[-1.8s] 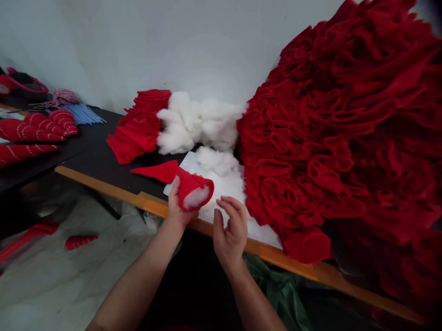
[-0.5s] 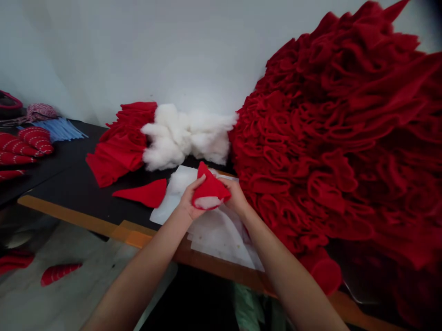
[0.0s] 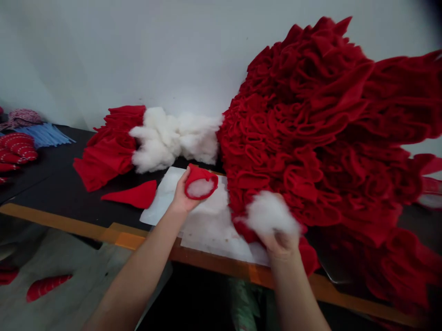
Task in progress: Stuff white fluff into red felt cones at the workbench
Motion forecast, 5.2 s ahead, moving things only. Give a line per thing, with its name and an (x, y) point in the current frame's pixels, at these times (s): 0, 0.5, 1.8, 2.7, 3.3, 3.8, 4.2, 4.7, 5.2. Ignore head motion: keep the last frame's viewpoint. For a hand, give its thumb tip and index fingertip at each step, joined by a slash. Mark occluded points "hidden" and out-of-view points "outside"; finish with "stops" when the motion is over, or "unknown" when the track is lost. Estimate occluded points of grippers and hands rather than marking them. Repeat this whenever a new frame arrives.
red felt cone: (200, 182) (203, 190) (192, 197) (194, 190) (196, 197) (182, 200) (186, 215) (188, 221) (197, 225)
wad of white fluff: (271, 214) (205, 213) (219, 198) (208, 188) stops
small tuft of white fluff: hidden hidden hidden (216, 205) (214, 232) (196, 237) (205, 235) hidden hidden
left hand: (192, 167)/(197, 170) (199, 186)/(200, 180) (191, 208)/(175, 194) (210, 218)/(213, 199) (197, 196)/(186, 183) (181, 195)/(181, 191) (179, 210)/(183, 194) (185, 217)/(189, 200) (200, 228)/(194, 202)
right hand: (269, 200)/(261, 196) (221, 205)/(218, 201) (230, 200)/(230, 193) (223, 204)/(223, 197) (214, 231)/(216, 223) (200, 239)/(194, 233) (204, 231)/(205, 225) (203, 241)/(193, 227) unknown

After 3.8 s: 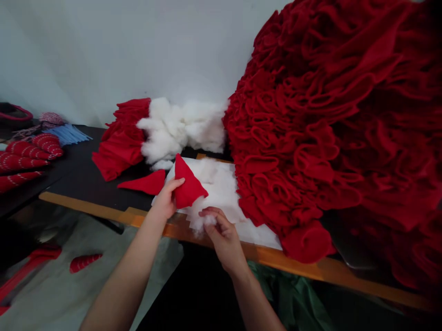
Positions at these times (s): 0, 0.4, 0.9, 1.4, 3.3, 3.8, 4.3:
red felt cone: (187, 185) (191, 198) (193, 202) (201, 207) (196, 209) (199, 214) (203, 214)
small tuft of white fluff: (201, 218) (210, 216) hidden hidden hidden hidden hidden
left hand: (187, 180)/(187, 177) (184, 193)/(189, 179) (189, 199)/(195, 185) (204, 209)/(199, 187) (196, 211)/(195, 185) (198, 217)/(196, 186) (206, 219)/(205, 192)
right hand: (205, 219)/(199, 214) (208, 212)/(210, 207) (208, 221)/(197, 208) unknown

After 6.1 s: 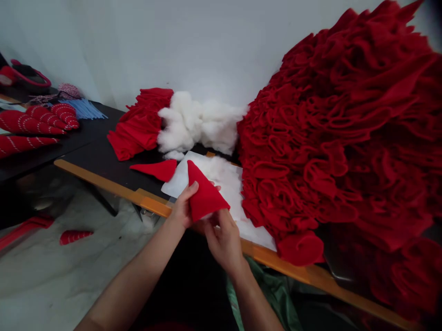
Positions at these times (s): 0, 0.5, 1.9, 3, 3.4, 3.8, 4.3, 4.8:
red felt cone: (204, 194) (203, 190) (192, 182) (216, 168) (222, 174) (217, 176) (215, 180) (210, 181)
wad of white fluff: (223, 173) (223, 173) (205, 159) (226, 153) stops
left hand: (199, 180)/(208, 181) (188, 172)/(203, 177) (180, 169)/(191, 163) (209, 158)/(215, 155) (210, 169)/(211, 164) (216, 171)/(217, 167) (207, 179)/(208, 169) (199, 179)/(203, 172)
right hand: (207, 220)/(205, 207) (208, 219)/(207, 199) (212, 161)/(207, 160) (232, 170)/(233, 162) (232, 173)/(232, 166) (222, 173)/(224, 166) (223, 176)/(222, 170) (221, 178)/(218, 172)

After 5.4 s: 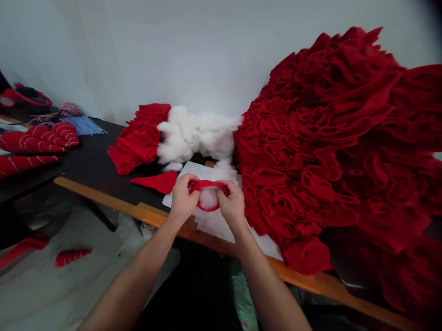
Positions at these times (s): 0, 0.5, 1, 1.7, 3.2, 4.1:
red felt cone: (209, 194) (194, 184) (201, 197) (199, 197) stops
small tuft of white fluff: (173, 166) (173, 166) (173, 166) (177, 168) (197, 207) (197, 198)
left hand: (195, 190)/(199, 183) (183, 178)/(181, 173) (194, 206)/(195, 197) (186, 197)/(186, 192) (186, 213)/(185, 200) (189, 202)/(182, 191)
right hand: (219, 189)/(215, 184) (224, 175)/(219, 169) (209, 180)/(203, 178) (185, 156)/(186, 159) (202, 211)/(199, 209) (204, 203)/(211, 199)

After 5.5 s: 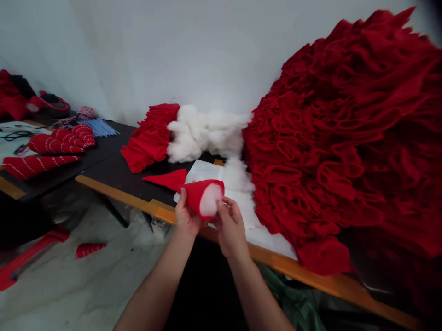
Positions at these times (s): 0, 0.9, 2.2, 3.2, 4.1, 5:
red felt cone: (203, 197) (209, 201) (213, 212) (212, 214) (205, 206) (208, 209)
left hand: (184, 185)/(196, 184) (216, 211)/(205, 183) (212, 212)/(207, 193) (212, 215)/(205, 192) (201, 204)/(197, 188) (209, 211)/(198, 188)
right hand: (220, 202)/(221, 199) (219, 219)/(219, 197) (214, 212)/(230, 192) (211, 216)/(230, 193) (215, 223)/(204, 213) (214, 228)/(214, 206)

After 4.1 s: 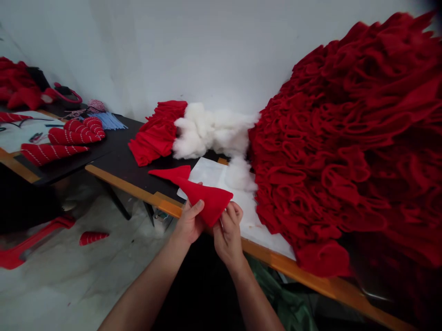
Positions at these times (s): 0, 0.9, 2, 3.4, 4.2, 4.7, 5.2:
red felt cone: (207, 200) (209, 204) (212, 203) (217, 196) (209, 195) (206, 191) (206, 190)
left hand: (204, 198)/(200, 183) (210, 205)/(201, 184) (212, 206)/(203, 186) (207, 189)/(217, 189) (200, 183)/(206, 180) (205, 189)/(204, 181) (196, 183)/(198, 176)
right hand: (216, 217)/(206, 207) (215, 222)/(216, 201) (223, 216)/(218, 207) (225, 211)/(217, 199) (233, 207)/(227, 200) (223, 206)/(222, 198) (245, 187)/(238, 175)

